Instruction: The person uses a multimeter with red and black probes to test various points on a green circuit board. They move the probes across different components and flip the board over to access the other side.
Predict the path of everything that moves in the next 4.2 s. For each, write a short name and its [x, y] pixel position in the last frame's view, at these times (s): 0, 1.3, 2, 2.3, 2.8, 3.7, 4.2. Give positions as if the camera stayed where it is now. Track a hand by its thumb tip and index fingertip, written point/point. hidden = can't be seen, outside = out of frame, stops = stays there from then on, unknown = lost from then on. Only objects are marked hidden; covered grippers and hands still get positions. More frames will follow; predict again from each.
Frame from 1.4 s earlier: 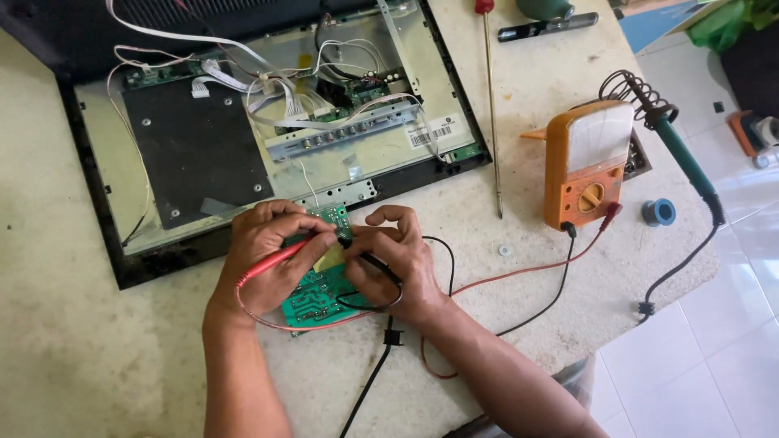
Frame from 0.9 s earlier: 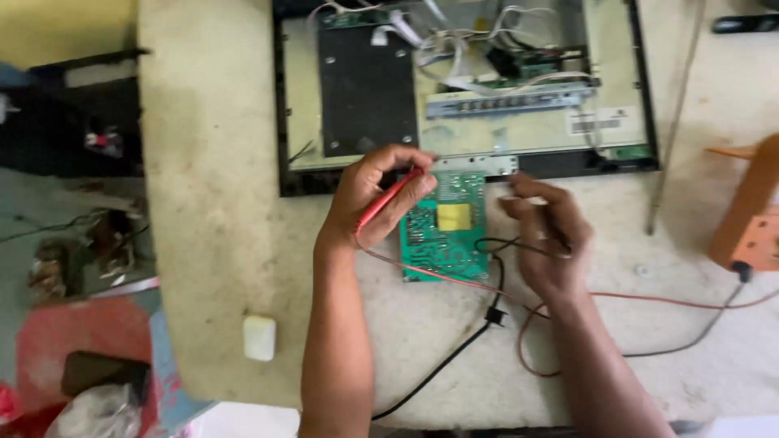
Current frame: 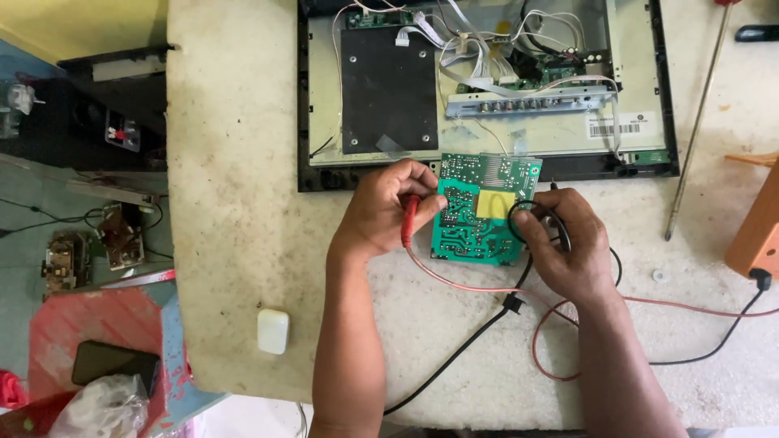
green circuit board: [484, 209] [508, 202] stops
red multimeter probe: [410, 217] [407, 212] [417, 202] stops
black multimeter probe: [545, 221] [568, 221] [519, 211] [515, 211] [514, 210] [513, 211] [515, 217]
left hand: [441, 203]/[438, 187] [450, 174]/[465, 157] [463, 193]/[461, 175] [462, 194]/[462, 181] [460, 196]/[462, 183] stops
right hand: [519, 217]/[529, 207] [532, 205]/[549, 205] [500, 202]/[505, 194] [499, 204]/[497, 194] [498, 203]/[493, 195] [497, 203]/[493, 197] [497, 209]/[489, 201]

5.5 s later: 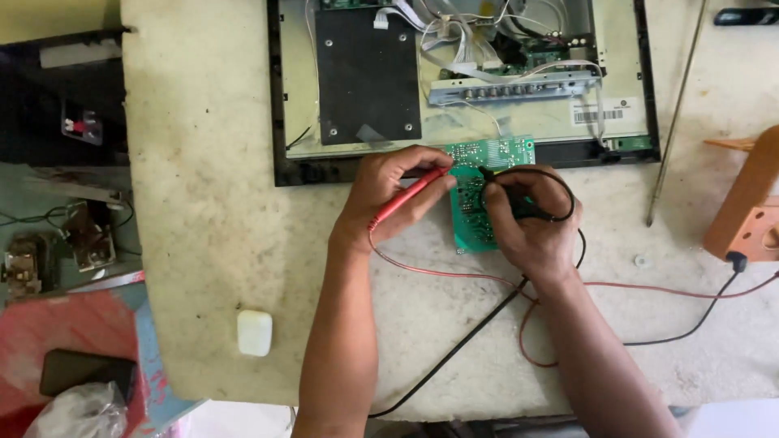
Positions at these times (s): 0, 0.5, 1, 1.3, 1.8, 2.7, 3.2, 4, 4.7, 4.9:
left hand: [449, 180]/[450, 163] [451, 182]/[454, 167] [450, 182]/[457, 169] [450, 182]/[458, 167] [450, 179]/[458, 167] [455, 179]/[458, 164] [456, 181]/[461, 167] [449, 181]/[456, 165] [448, 192]/[450, 179] [451, 191]/[455, 180]

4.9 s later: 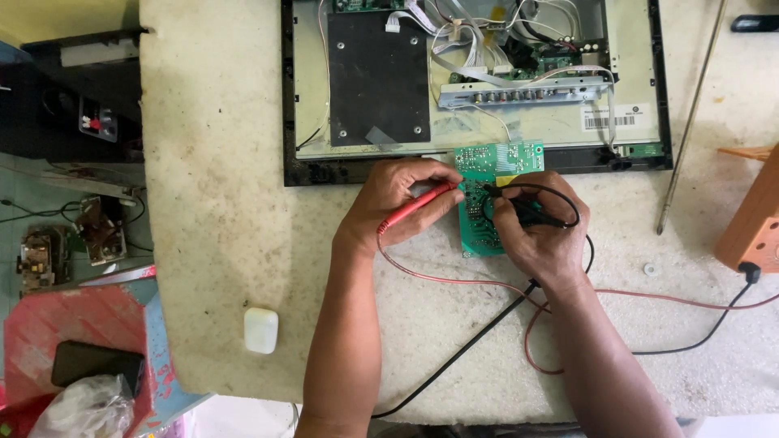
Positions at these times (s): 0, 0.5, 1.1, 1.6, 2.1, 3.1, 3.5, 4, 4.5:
red multimeter probe: [416, 204] [418, 204] [418, 205] [418, 206] [412, 208] [410, 202] [406, 191] [419, 190] [422, 191]
black multimeter probe: [525, 208] [524, 206] [524, 205] [524, 206] [523, 207] [581, 200] [532, 190] [532, 188] [521, 189]
left hand: [460, 195]/[464, 184] [462, 198]/[467, 186] [461, 201]/[463, 188] [461, 198]/[464, 187] [461, 199]/[455, 185] [449, 186]/[447, 179] [446, 172]/[444, 160] [454, 167]/[458, 144] [460, 168]/[458, 151]
right hand: [499, 200]/[503, 195] [499, 200]/[501, 196] [499, 199]/[502, 195] [499, 200]/[501, 197] [496, 200]/[501, 196] [545, 181]/[573, 178] [502, 174]/[512, 171] [504, 174]/[516, 168] [494, 179]/[508, 178]

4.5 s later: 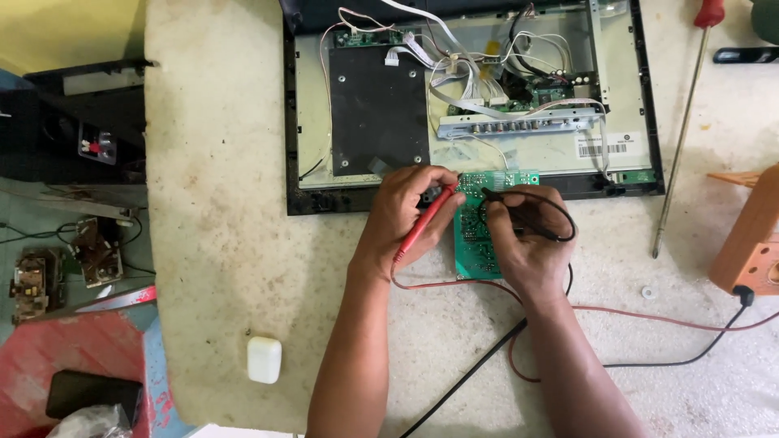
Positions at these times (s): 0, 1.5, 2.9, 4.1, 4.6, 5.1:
green circuit board: [497, 225] [496, 224] [495, 224] [493, 225] [494, 224] [502, 263]
red multimeter probe: [425, 220] [415, 219] [417, 218] [408, 215] [413, 212] [417, 232]
black multimeter probe: [521, 215] [508, 210] [526, 202] [550, 200] [563, 196] [573, 230]
left hand: [462, 198]/[460, 182] [455, 198]/[454, 184] [455, 197]/[454, 184] [455, 194]/[450, 179] [456, 189]/[448, 177] [460, 217]/[453, 205]
right hand: [494, 205]/[508, 204] [487, 199]/[496, 200] [498, 193]/[505, 187] [518, 184]/[521, 179] [541, 184]/[541, 179] [542, 228]/[541, 221]

